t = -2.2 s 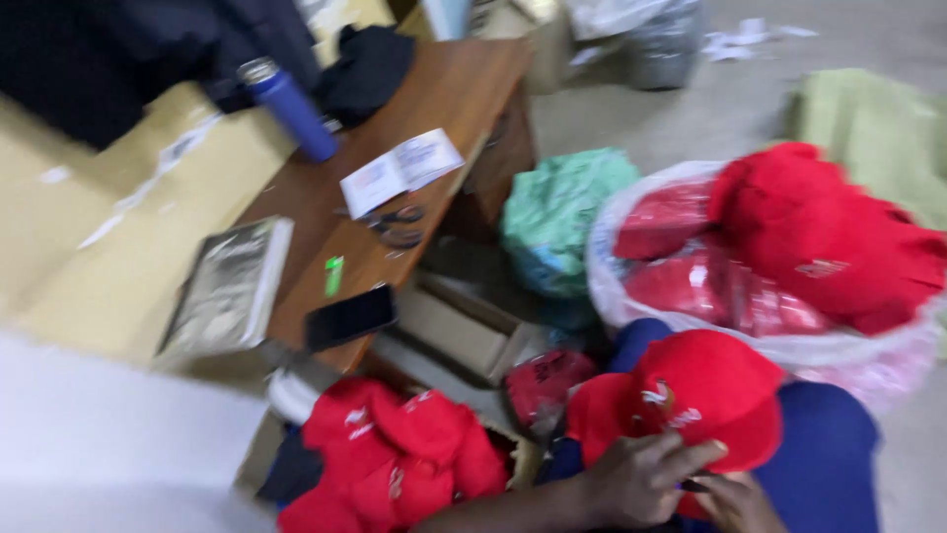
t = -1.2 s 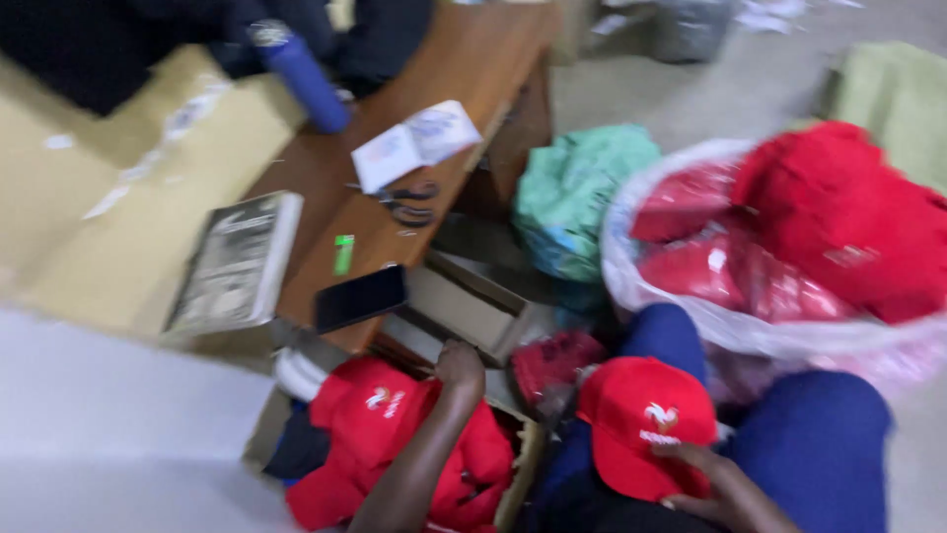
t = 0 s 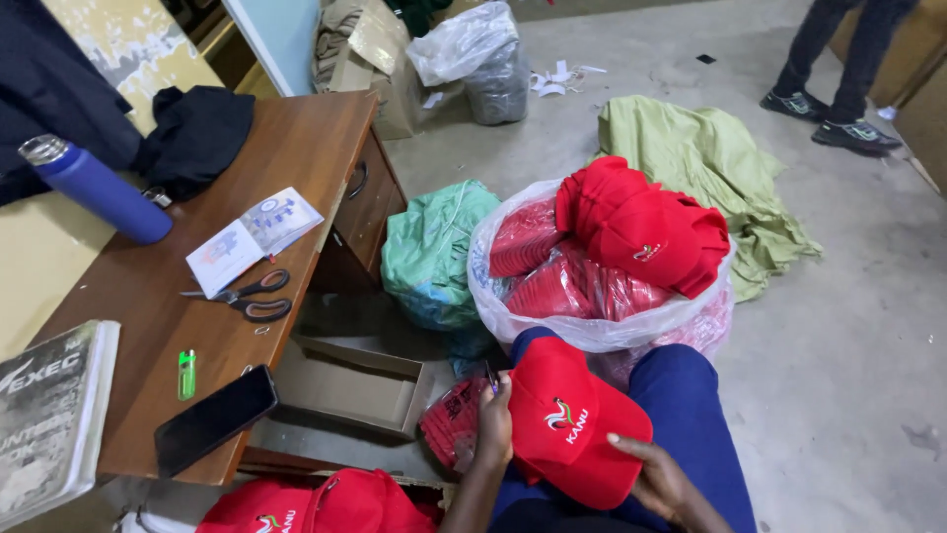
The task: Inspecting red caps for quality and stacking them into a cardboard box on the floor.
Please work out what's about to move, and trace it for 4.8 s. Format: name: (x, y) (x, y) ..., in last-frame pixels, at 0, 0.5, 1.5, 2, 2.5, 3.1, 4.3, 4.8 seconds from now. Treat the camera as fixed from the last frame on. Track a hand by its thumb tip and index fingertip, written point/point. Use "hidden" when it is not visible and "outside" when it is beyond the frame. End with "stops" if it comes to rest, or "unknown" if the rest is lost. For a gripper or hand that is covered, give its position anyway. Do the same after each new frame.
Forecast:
red KANU cap: (574, 422) (607, 422) (596, 443) (597, 443) (596, 441) (597, 440) (593, 441) (589, 438)
small thread snips: (493, 379) (527, 407) (554, 449) (552, 449) (552, 450) (554, 453) (552, 447) (562, 455)
left hand: (503, 379)/(516, 378) (535, 403)/(547, 404) (547, 461)/(551, 431) (544, 457)/(551, 432) (541, 460)/(550, 435) (544, 462)/(555, 434) (541, 456)/(554, 434) (551, 467)/(561, 438)
right hand: (618, 441)/(597, 432) (655, 473)/(627, 432) (638, 466)/(610, 440) (640, 463)/(614, 438) (640, 468)/(609, 437) (642, 474)/(613, 438) (652, 490)/(622, 469) (630, 443)/(606, 435)

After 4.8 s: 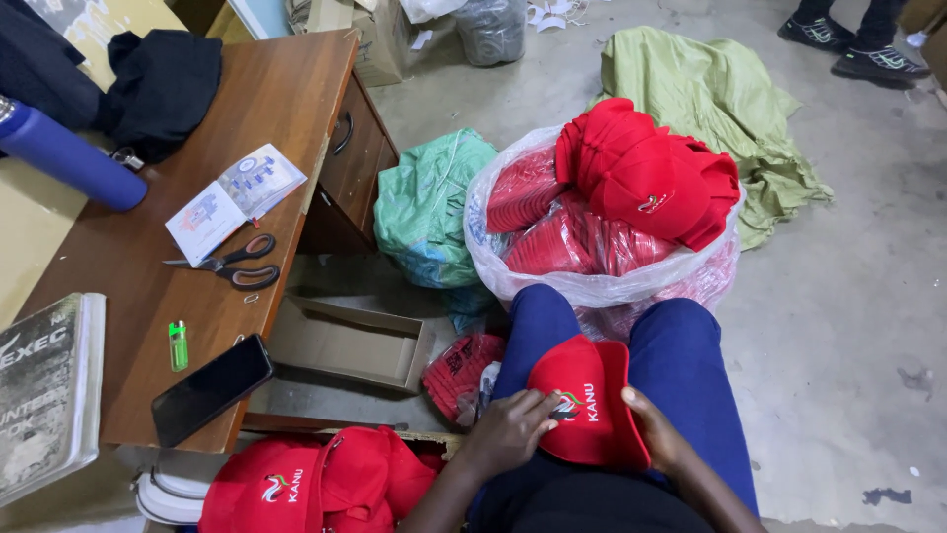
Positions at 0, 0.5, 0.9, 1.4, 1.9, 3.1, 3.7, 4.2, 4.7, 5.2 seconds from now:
small thread snips: (559, 410) (567, 417) (564, 418) (568, 411) (564, 409) (572, 412) (569, 408) (572, 424) stops
left hand: (549, 422)/(559, 394) (555, 427)/(565, 403) (547, 425)/(566, 407) (548, 423)/(567, 400) (556, 419)/(564, 389) (567, 425)/(570, 392) (562, 421)/(563, 389) (568, 432)/(572, 403) stops
right hand: (628, 394)/(605, 386) (624, 400)/(598, 383) (624, 401)/(596, 386) (624, 406)/(602, 381) (619, 409)/(594, 382) (615, 422)/(589, 394) (620, 412)/(593, 392) (619, 405)/(587, 391) stops

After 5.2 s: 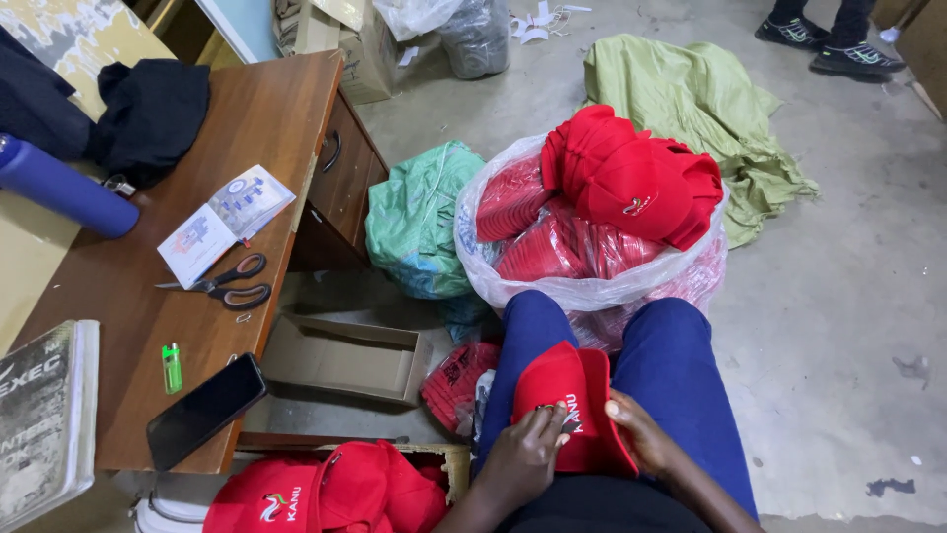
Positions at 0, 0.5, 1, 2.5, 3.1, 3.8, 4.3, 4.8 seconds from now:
red KANU cap: (570, 407) (571, 407) (570, 407) (576, 404) (556, 406) outside outside hidden
small thread snips: (564, 425) (568, 425) (567, 426) (534, 437) (477, 388) (497, 377) (508, 371) (491, 410)
left hand: (561, 433)/(562, 402) (559, 434)/(561, 404) (563, 434)/(562, 404) (561, 447)/(571, 421) (490, 382)/(499, 368) (343, 469)/(340, 477) (502, 383)/(503, 377) (484, 374)/(492, 371)
right hand: (609, 407)/(582, 392) (609, 403)/(581, 392) (607, 404)/(580, 388) (626, 393)/(592, 386) (627, 418)/(594, 392) (580, 421)/(561, 411) (553, 413)/(544, 416) (536, 370)/(550, 345)

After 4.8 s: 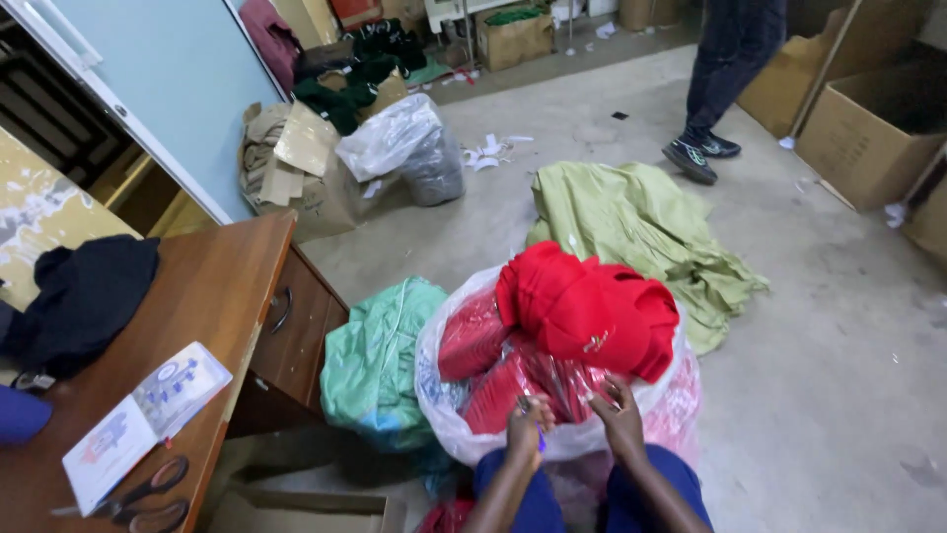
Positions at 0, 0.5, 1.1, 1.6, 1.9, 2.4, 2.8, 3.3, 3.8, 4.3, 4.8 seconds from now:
red KANU cap: (604, 329) (598, 362) (569, 384) (535, 456) (565, 438) (601, 420) (598, 414) (599, 406) (614, 377) (619, 390) (630, 379)
stack of red caps: (567, 296) (555, 324) (564, 352) (536, 428) (562, 409) (597, 399) (589, 401) (608, 476) stops
small thread snips: (539, 435) (487, 296) (531, 340) (537, 338) (541, 337) (547, 336) (524, 354) (531, 354) (517, 381) (524, 383) (554, 390)
left hand: (535, 397)/(543, 395) (491, 292)/(496, 298) (535, 343)/(533, 342) (557, 402)/(552, 404) (542, 337)/(544, 334) (546, 342)/(552, 330) (524, 357)/(531, 355) (540, 352)/(548, 358) (527, 371)/(537, 371) (535, 374)/(543, 373) (566, 389)/(570, 379)
right hand: (590, 402)/(606, 377) (577, 426)/(606, 367) (559, 438)/(603, 386) (538, 488)/(566, 431) (562, 455)/(601, 391) (600, 436)/(631, 364) (656, 517)/(639, 453) (674, 467)/(653, 438) (705, 406)/(670, 387) (700, 422)/(657, 407) (707, 410)/(662, 391)

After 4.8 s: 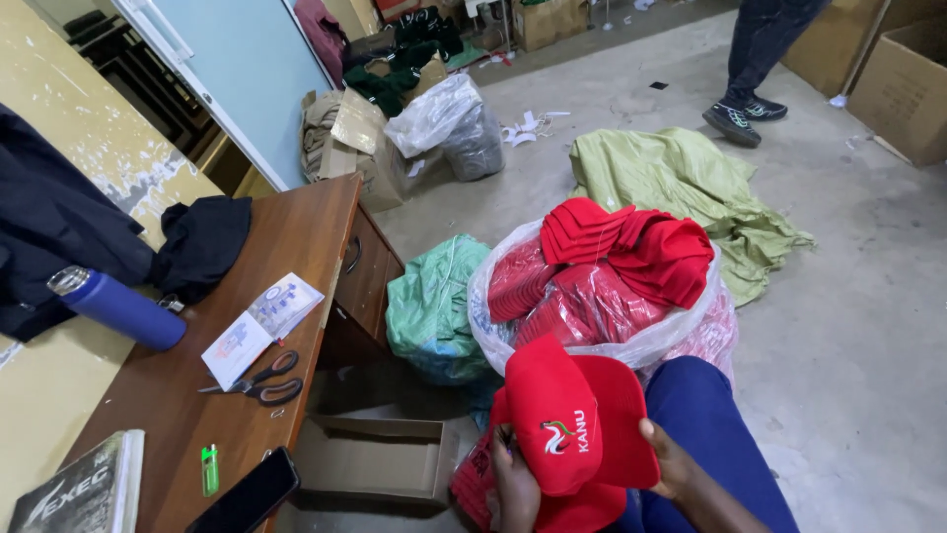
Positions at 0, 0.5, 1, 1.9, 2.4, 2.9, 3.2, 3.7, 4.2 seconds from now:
red KANU cap: (574, 416) (575, 426) (570, 438) (583, 423) (601, 416) (593, 421) (597, 419) (595, 416) (602, 410)
small thread snips: (507, 444) (533, 462) (587, 483) (579, 482) (530, 474) (576, 481) (530, 472) (578, 459) (586, 452)
left hand: (518, 440)/(521, 429) (543, 468)/(530, 422) (590, 493)/(578, 465) (583, 476)/(585, 453) (542, 461)/(545, 461) (583, 477)/(586, 467) (548, 460)/(543, 449) (574, 474)/(564, 441) (586, 471)/(575, 438)
right hand: (643, 428)/(604, 420) (615, 402)/(581, 401) (631, 412)/(606, 403) (618, 463)/(599, 429) (659, 440)/(630, 423) (642, 443)/(622, 448) (655, 438)/(624, 426) (668, 428)/(634, 410) (665, 449)/(634, 418)

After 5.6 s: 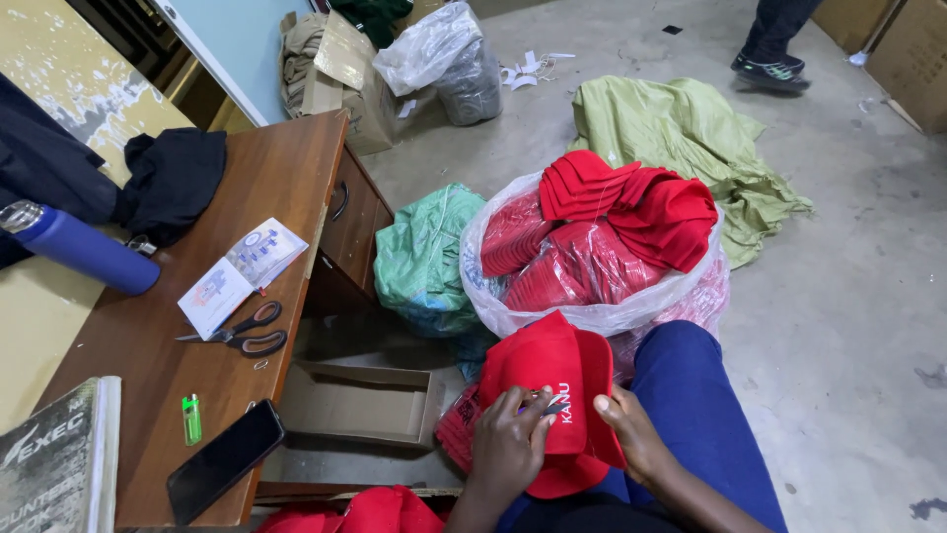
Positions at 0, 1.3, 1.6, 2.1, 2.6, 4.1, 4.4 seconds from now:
small thread snips: (550, 409) (555, 410) (560, 416) stops
left hand: (548, 418)/(550, 394) (551, 423)/(551, 395) (556, 430)/(556, 402) (557, 429)/(556, 406) (565, 433)/(567, 409) (555, 431)/(558, 410) (555, 429)/(560, 410)

